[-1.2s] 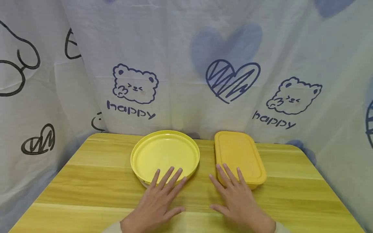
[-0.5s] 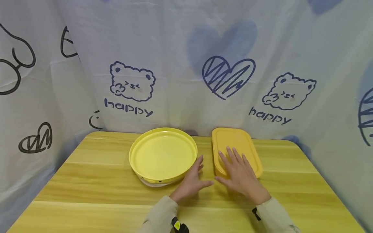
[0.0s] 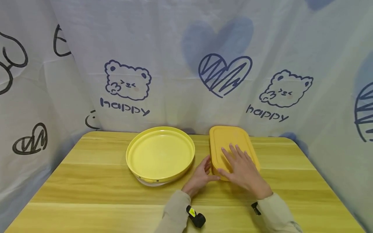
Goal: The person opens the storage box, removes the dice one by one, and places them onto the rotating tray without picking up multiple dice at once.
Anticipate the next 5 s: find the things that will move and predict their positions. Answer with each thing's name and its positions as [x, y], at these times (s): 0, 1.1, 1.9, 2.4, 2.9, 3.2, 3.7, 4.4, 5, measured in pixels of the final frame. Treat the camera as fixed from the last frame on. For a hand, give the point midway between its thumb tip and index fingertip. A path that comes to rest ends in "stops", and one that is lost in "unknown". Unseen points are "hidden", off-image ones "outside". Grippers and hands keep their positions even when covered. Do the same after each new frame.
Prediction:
orange plastic box lid: [234, 151] [234, 149] [234, 143] [236, 133] [263, 137] [271, 138] [279, 148] [274, 157] [270, 160]
right hand: [217, 157] [215, 157] [223, 152] [235, 147] [274, 145] [283, 149] [295, 160] [288, 167] [291, 167]

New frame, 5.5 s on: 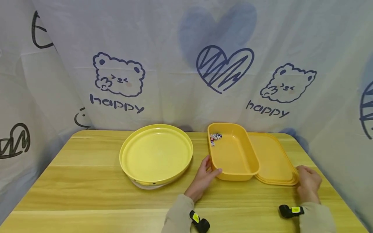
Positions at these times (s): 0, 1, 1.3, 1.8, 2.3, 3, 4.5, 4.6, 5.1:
left hand: [212, 159] [170, 174] [158, 176] [159, 178] stops
right hand: [291, 163] [291, 163] [291, 162] [291, 163] [292, 161] [247, 122] [218, 137] stops

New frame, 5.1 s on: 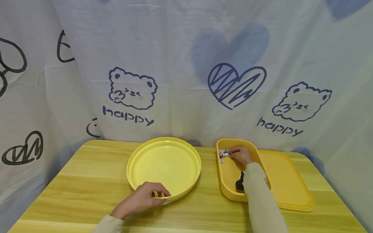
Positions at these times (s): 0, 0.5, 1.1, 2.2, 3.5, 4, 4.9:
small blue die: [230, 153] [230, 153] [231, 150] [205, 142] [181, 167] [182, 180] [182, 180]
right hand: [226, 152] [226, 151] [228, 148] [203, 141] [180, 163] [183, 158] [182, 144]

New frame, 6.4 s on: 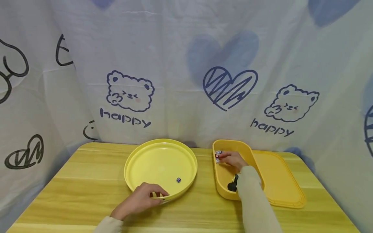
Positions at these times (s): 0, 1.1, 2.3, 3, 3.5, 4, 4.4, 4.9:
small white die: [217, 161] [218, 160] [220, 156] [220, 145] [217, 143] [207, 151] [197, 158] [187, 167]
right hand: [216, 157] [214, 159] [216, 154] [217, 144] [213, 142] [204, 149] [194, 157] [185, 165]

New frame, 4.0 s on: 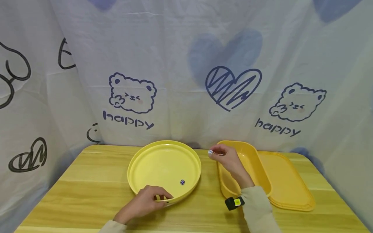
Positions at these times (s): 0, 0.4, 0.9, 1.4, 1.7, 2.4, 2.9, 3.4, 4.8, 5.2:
small white die: [210, 152] [200, 160] [190, 169] [189, 170] [189, 171] [191, 178] stops
right hand: [208, 151] [197, 158] [188, 167] [187, 168] [187, 168] [188, 166] [187, 167] [187, 168] [223, 141] [226, 149]

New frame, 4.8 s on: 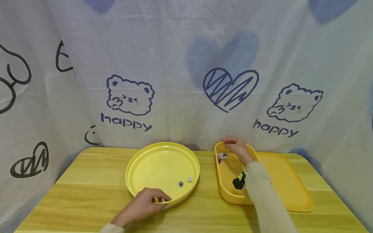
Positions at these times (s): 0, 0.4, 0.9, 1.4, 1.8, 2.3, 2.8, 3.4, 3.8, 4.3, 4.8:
small white die: [225, 157] [225, 157] [225, 157] [225, 158] [225, 159] [225, 159] [225, 158] [223, 149] [224, 142] [221, 141] [213, 151]
right hand: [222, 142] [225, 150] [225, 156] [222, 158] [222, 158] [222, 158] [221, 157] [220, 148] [221, 141] [218, 141] [210, 150]

